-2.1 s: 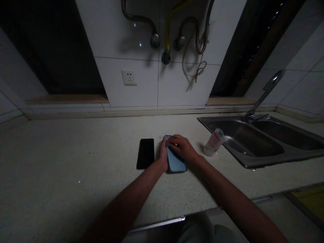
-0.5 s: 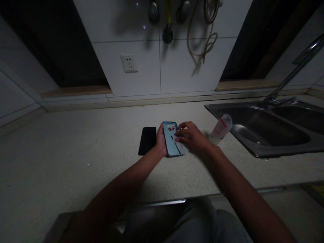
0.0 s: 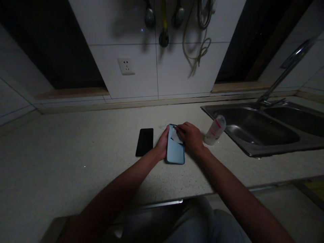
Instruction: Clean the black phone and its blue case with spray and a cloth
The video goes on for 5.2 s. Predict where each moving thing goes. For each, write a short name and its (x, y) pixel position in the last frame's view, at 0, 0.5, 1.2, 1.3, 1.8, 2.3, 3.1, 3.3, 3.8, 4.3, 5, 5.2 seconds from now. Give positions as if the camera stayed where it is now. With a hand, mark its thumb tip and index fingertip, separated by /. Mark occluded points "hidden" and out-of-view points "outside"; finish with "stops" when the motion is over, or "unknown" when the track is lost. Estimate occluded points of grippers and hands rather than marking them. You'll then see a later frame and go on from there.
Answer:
blue phone case: (175, 145) (175, 144) (174, 144) (174, 143) (170, 140) (170, 141) (170, 144) (170, 145) (175, 148) (177, 149) (178, 152) (179, 152)
small white cloth: (176, 137) (172, 138) (173, 149) (173, 150) (174, 159) (175, 147) (176, 130) (178, 128) (183, 124) hidden hidden hidden
left hand: (170, 127)/(180, 131) (168, 127)/(177, 130) (167, 126)/(177, 129) (167, 126)/(177, 129) (162, 125)/(174, 129) (161, 126)/(173, 128) (165, 123)/(176, 132) (165, 122)/(175, 134) (176, 132)/(176, 132) (164, 126)/(177, 127) stops
right hand: (176, 128)/(175, 129) (172, 134)/(169, 135) (173, 134)/(167, 132) (173, 135)/(166, 135) (170, 156)/(162, 153) (177, 146)/(170, 148) (181, 131)/(174, 128) (182, 127)/(178, 123) (184, 124)/(185, 119) (173, 135)/(169, 127) (176, 137)/(166, 130) (173, 138)/(163, 132)

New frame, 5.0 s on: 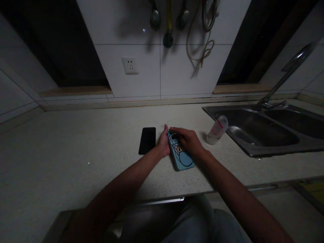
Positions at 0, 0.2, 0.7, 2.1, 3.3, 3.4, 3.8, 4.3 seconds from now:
right hand: (179, 136)/(169, 129) (176, 137)/(166, 131) (179, 155)/(168, 149) (184, 144)/(179, 138) (171, 133)/(170, 135) (171, 137)/(168, 139) (184, 150)/(180, 151) (182, 153)/(180, 154)

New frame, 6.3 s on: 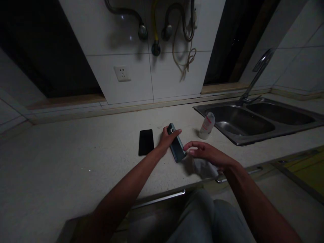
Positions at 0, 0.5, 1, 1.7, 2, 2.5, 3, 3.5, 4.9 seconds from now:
black phone with white back: (146, 142) (146, 142) (146, 142) (146, 142) (147, 144) (156, 143) (163, 142) (165, 140) (162, 137)
small white cloth: (204, 168) (201, 161) (199, 159) (182, 147) (182, 146) (183, 146) (182, 146) (184, 133) (170, 146)
right hand: (189, 153)/(184, 152) (189, 147)/(189, 151) (188, 145)/(187, 148) (180, 138)/(179, 140) (181, 139)/(180, 140) (182, 137)/(181, 138) (182, 137)/(180, 139) (182, 122)/(182, 122) (168, 141)/(165, 140)

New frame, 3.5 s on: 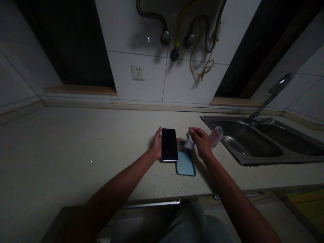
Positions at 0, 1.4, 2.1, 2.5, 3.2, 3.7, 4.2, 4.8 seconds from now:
small white cloth: (189, 142) (174, 153) (163, 155) (171, 141) (169, 157) (173, 140) (169, 150) (177, 134)
right hand: (189, 131)/(188, 130) (172, 147)/(170, 146) (167, 156)/(160, 158) (174, 145)/(168, 143) (171, 156)/(165, 155) (176, 145)/(170, 141) (175, 153)/(169, 152) (180, 140)/(174, 134)

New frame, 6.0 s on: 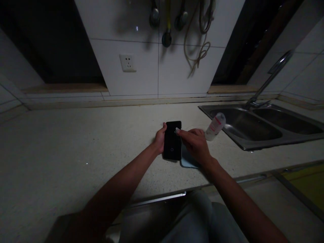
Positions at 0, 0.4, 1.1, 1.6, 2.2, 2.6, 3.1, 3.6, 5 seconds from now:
black phone with white back: (172, 140) (176, 146) (180, 151) (177, 147) (177, 149) (177, 146) (176, 148) (169, 140) (176, 146)
small white cloth: (177, 131) (182, 127) (183, 130) (176, 130) (181, 127) (175, 138) (181, 128) (174, 145) (182, 144)
left hand: (165, 123)/(178, 128) (174, 125)/(184, 132) (183, 137)/(190, 142) (173, 130)/(181, 132) (170, 124)/(188, 130) (164, 123)/(185, 125) (166, 125)/(182, 131) (157, 124)/(174, 121) (168, 123)/(185, 127)
right hand: (182, 138)/(175, 132) (188, 135)/(182, 128) (187, 134)/(182, 127) (182, 141)/(175, 135) (186, 137)/(179, 130) (183, 144)/(175, 142) (188, 137)/(180, 130) (184, 149)/(174, 148) (185, 139)/(179, 134)

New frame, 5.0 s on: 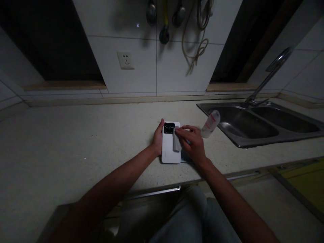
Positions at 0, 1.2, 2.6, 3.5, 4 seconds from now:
black phone with white back: (171, 142) (167, 139) (163, 134) (167, 131) (173, 127)
small white cloth: (177, 141) (176, 145) (171, 148) (177, 144) (185, 140)
left hand: (164, 120)/(180, 125) (156, 120)/(172, 121) (151, 123)/(164, 122) (163, 118)/(166, 123) (167, 122)/(165, 122)
right hand: (180, 136)/(174, 131) (179, 140)/(172, 136) (173, 146)/(169, 144) (180, 139)/(178, 139) (187, 133)/(185, 133)

